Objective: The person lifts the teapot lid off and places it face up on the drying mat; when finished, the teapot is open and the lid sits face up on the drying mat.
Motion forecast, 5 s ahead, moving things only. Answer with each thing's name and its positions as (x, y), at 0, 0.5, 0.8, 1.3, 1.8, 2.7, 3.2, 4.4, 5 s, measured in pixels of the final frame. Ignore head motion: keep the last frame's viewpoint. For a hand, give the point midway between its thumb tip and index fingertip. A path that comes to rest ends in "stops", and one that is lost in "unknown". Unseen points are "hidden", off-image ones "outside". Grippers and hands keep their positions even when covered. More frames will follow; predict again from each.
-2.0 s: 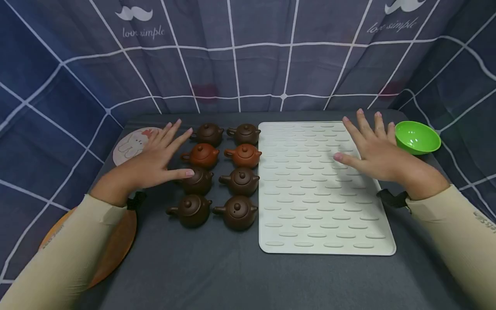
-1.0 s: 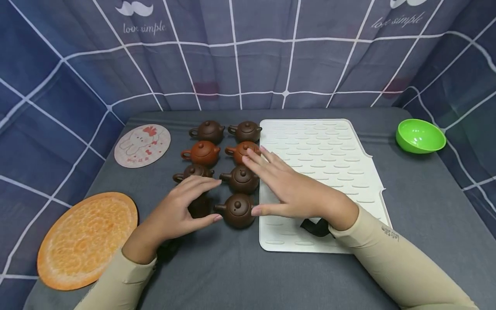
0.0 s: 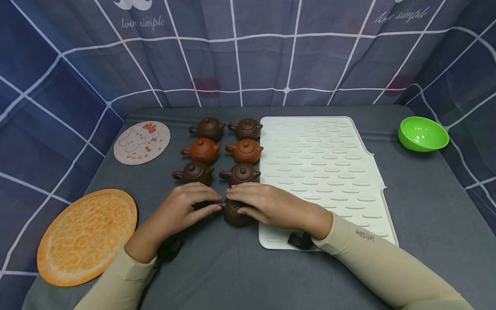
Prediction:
dark brown teapot lid: (235, 206) (235, 205) (235, 205) (235, 206) (235, 205) (238, 191) (263, 162) (356, 205) (359, 216)
right hand: (230, 206) (230, 205) (231, 204) (231, 205) (231, 205) (236, 189) (261, 166) (354, 210) (357, 221)

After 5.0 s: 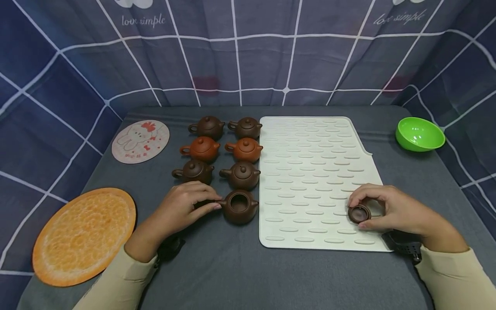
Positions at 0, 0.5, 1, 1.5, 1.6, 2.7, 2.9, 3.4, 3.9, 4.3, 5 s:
right hand: (356, 219) (358, 218) (359, 215) (359, 204) (358, 202) (265, 176) (258, 174) (250, 173) (246, 169) (244, 168) (238, 173)

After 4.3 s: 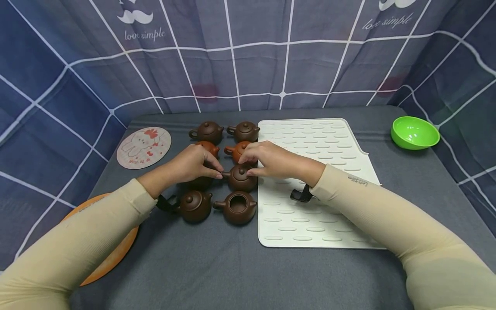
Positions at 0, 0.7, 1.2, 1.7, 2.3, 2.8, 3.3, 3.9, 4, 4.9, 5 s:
dark brown teapot lid: (242, 172) (240, 174) (240, 174) (248, 168) (267, 154) (304, 151) (339, 163) (347, 179) stops
right hand: (241, 170) (236, 174) (235, 174) (245, 167) (264, 153) (304, 153) (334, 162) (344, 180) (343, 180) (353, 177) (354, 176)

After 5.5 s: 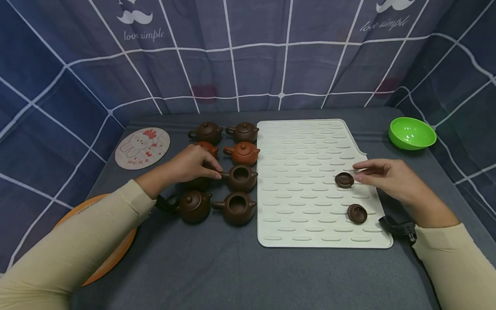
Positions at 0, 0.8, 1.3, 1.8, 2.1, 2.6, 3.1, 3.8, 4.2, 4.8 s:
left hand: (219, 176) (227, 142) (226, 145) (224, 148) stops
right hand: (356, 173) (325, 154) (274, 145) (241, 145) (236, 145) (238, 145) (236, 148) (235, 148) (235, 146) (240, 144)

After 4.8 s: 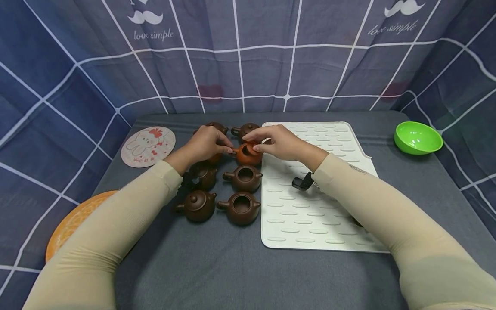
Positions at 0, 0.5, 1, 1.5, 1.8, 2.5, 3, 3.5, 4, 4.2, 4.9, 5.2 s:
red-orange teapot lid: (252, 149) (262, 144) (283, 141) (319, 143) (335, 150) (340, 159) stops
left hand: (230, 149) (230, 149) (230, 149) (230, 150) (230, 150) (230, 150) (230, 150) (230, 150) (233, 148) (233, 137) (238, 120) (237, 122)
right hand: (247, 144) (255, 148) (279, 144) (313, 144) (330, 150) (338, 160) (340, 159) (343, 158) (341, 144) (331, 137) (267, 127) (252, 121)

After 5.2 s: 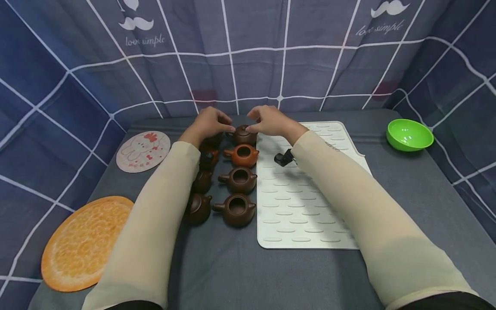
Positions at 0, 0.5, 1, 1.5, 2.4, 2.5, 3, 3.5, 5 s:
dark brown teapot lid: (243, 130) (243, 130) (243, 130) (242, 131) (243, 128) (243, 128) (242, 126) (246, 124) (317, 127)
right hand: (245, 123) (237, 126) (240, 125) (239, 127) (239, 123) (240, 123) (238, 119) (242, 120) (315, 126)

